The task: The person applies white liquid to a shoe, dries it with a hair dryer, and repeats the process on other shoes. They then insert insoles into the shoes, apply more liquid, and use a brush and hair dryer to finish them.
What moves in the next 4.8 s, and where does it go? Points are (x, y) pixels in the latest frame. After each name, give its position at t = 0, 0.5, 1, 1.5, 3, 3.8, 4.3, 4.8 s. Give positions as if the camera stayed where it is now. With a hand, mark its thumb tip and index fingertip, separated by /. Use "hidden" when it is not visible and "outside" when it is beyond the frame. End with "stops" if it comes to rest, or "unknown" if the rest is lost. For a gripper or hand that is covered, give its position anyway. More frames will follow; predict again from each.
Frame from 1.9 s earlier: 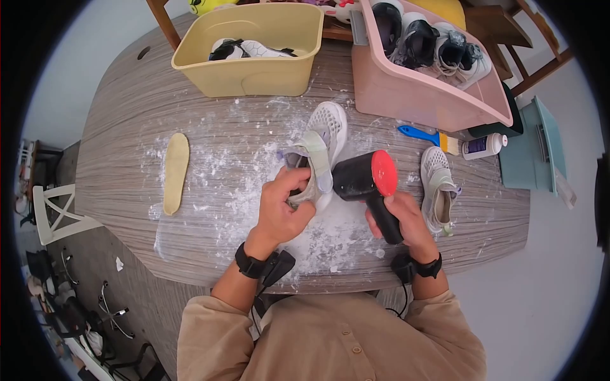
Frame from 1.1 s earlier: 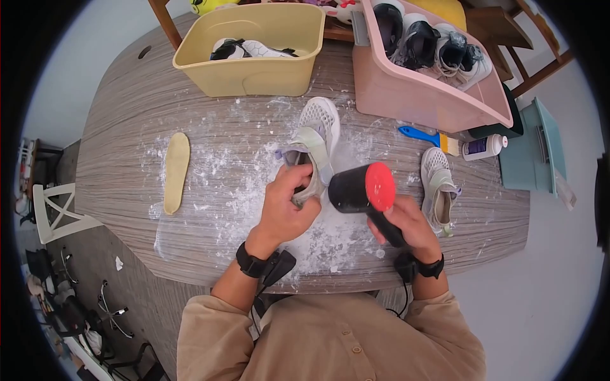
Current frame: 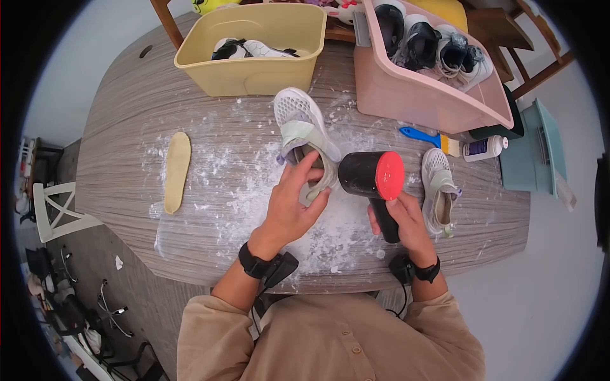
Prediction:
white and pale green strap sneaker: (305, 142) (306, 143) (300, 143) (295, 144) (297, 149) (294, 149) (300, 152) (300, 152)
left hand: (324, 192)/(314, 151) (325, 191)/(331, 175) (319, 186)/(328, 170) (319, 185)/(327, 166) (313, 183)/(305, 166) (317, 188)/(326, 171) (320, 190)/(338, 177) (323, 191)/(338, 177)

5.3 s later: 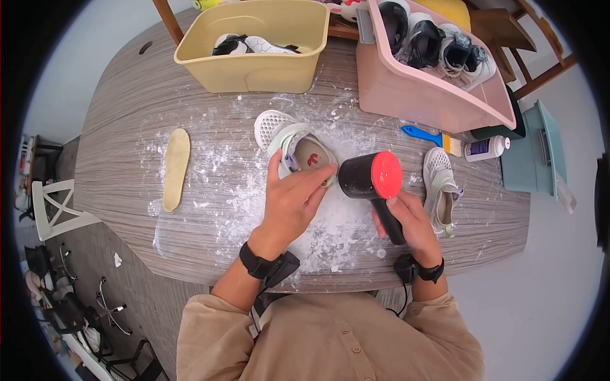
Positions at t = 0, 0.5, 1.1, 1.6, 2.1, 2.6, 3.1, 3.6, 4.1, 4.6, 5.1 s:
white and pale green strap sneaker: (295, 147) (294, 146) (295, 145) (297, 149) (299, 138) (328, 142) (313, 144) (317, 140) (322, 144) (314, 145) (311, 151)
black and red hair dryer: (371, 180) (371, 178) (376, 176) (380, 170) (387, 168) (395, 169) (396, 170) (398, 170) (400, 169) (398, 171) (390, 185)
left hand: (322, 186)/(332, 169) (321, 185)/(329, 167) (320, 182)/(325, 162) (322, 185)/(328, 168) (306, 166)/(305, 152) (334, 170)/(331, 152) (334, 189)/(322, 193) (329, 185)/(330, 175) (329, 192)/(329, 185) (323, 189)/(323, 186) (309, 175)/(303, 163)
right hand: (389, 194)/(377, 208) (389, 195)/(376, 205) (393, 193)/(377, 200) (399, 188)/(379, 197) (408, 185)/(385, 196) (414, 189)/(388, 199) (414, 190)/(393, 206) (416, 189)/(396, 207) (423, 184)/(393, 198) (421, 185)/(392, 200) (412, 206)/(386, 213)

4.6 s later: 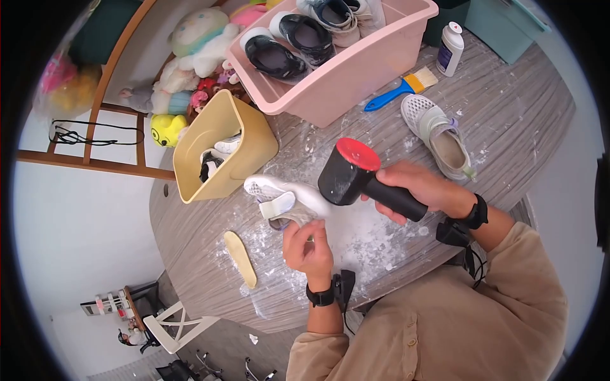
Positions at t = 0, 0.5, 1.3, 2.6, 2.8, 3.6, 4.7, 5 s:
white and pale green strap sneaker: (287, 201) (287, 207) (272, 188) (278, 196) (242, 225) (266, 189) (300, 234) (301, 224)
black and red hair dryer: (351, 174) (347, 195) (308, 138) (297, 145) (306, 160) (292, 143) (296, 161) (303, 157)
left hand: (318, 223)/(314, 223) (299, 223)/(287, 219) (273, 196)/(260, 182) (278, 194)/(269, 182) (277, 193)/(267, 182) (259, 195)/(249, 183) (275, 206)/(269, 195) (281, 201)/(277, 190)
right hand: (379, 169)/(368, 199) (373, 199)/(367, 214) (340, 130)/(326, 141) (316, 146)/(316, 153) (323, 156)/(324, 161) (313, 144)/(314, 155) (313, 164)/(319, 171) (318, 160)/(324, 163)

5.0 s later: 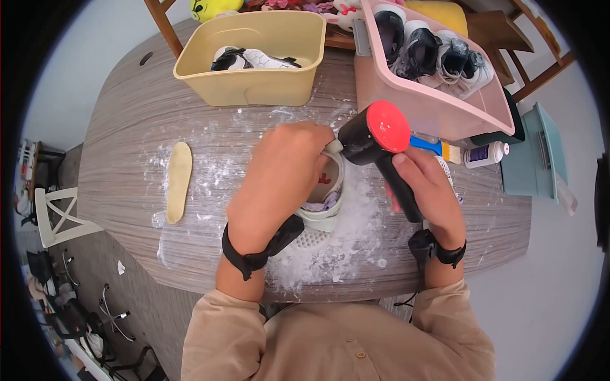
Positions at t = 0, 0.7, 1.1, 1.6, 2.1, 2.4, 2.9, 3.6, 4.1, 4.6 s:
white and pale green strap sneaker: (324, 195) (316, 192) (321, 193) (325, 185) (333, 153) (323, 138) (331, 137) (335, 144) (330, 154) (333, 150)
black and red hair dryer: (375, 137) (367, 135) (372, 137) (376, 130) (399, 127) (400, 126) (424, 130) (420, 135) (413, 134) (411, 143)
left hand: (321, 158)/(326, 144) (306, 150)/(312, 134) (310, 144)/(312, 129) (310, 142)/(318, 126) (305, 130)/(314, 112) (302, 119)/(303, 101) (300, 114)/(304, 85) (334, 128)/(325, 91) (331, 136)/(322, 102) (333, 141)/(324, 105)
right hand: (397, 155)/(380, 157) (386, 156)/(372, 155) (389, 161)/(379, 157) (391, 156)/(381, 150) (423, 155)/(400, 146) (422, 154)/(401, 144) (452, 165)/(417, 151) (452, 173)/(413, 159) (451, 164)/(410, 158) (451, 173)/(412, 164)

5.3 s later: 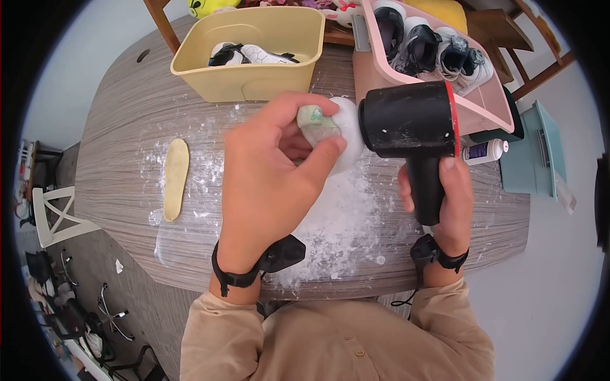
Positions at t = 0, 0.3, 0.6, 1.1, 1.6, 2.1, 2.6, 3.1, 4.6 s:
white and pale green strap sneaker: (335, 133) (341, 135) (343, 139) (345, 137) (363, 132) (345, 155) (309, 136) (325, 158) (308, 146)
black and red hair dryer: (411, 126) (412, 126) (412, 120) (410, 121) (428, 110) (417, 116) (398, 136) (418, 134) (398, 145)
left hand: (335, 144)/(328, 109) (341, 150)/(337, 117) (341, 154)/(343, 125) (344, 152)/(342, 121) (349, 169)/(362, 107) (338, 138)/(336, 96) (290, 109)/(277, 66) (313, 119)/(314, 80) (288, 99)/(278, 64)
right hand: (448, 153)/(408, 160) (450, 151)/(414, 162) (451, 144)/(412, 159) (447, 144)/(415, 159) (462, 137)/(421, 145) (455, 142)/(416, 152) (431, 163)/(403, 160) (452, 167)/(414, 155) (428, 180)/(397, 165)

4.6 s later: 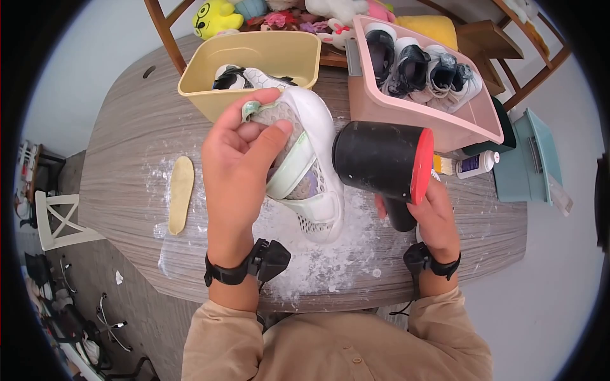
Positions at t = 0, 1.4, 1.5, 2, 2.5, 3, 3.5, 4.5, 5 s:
white and pale green strap sneaker: (303, 167) (335, 160) (335, 162) (309, 166) (310, 173) (324, 182) (330, 175) (312, 173) (330, 180)
black and red hair dryer: (384, 164) (393, 141) (393, 140) (391, 156) (396, 164) (406, 150) (395, 139) (382, 163) (387, 143)
left hand: (285, 127)/(277, 94) (328, 168)/(337, 137) (326, 169)/(333, 137) (286, 127)/(281, 96) (291, 127)/(291, 99) (322, 150)/(319, 112) (323, 160)/(321, 126) (312, 145)/(295, 108) (331, 168)/(328, 129)
right hand: (411, 194)/(385, 182) (425, 163)/(394, 164) (424, 163)/(394, 164) (417, 184)/(393, 177) (416, 191)/(400, 187) (432, 175)/(402, 175) (418, 166)/(395, 160) (399, 195)/(390, 172) (406, 170)/(390, 158)

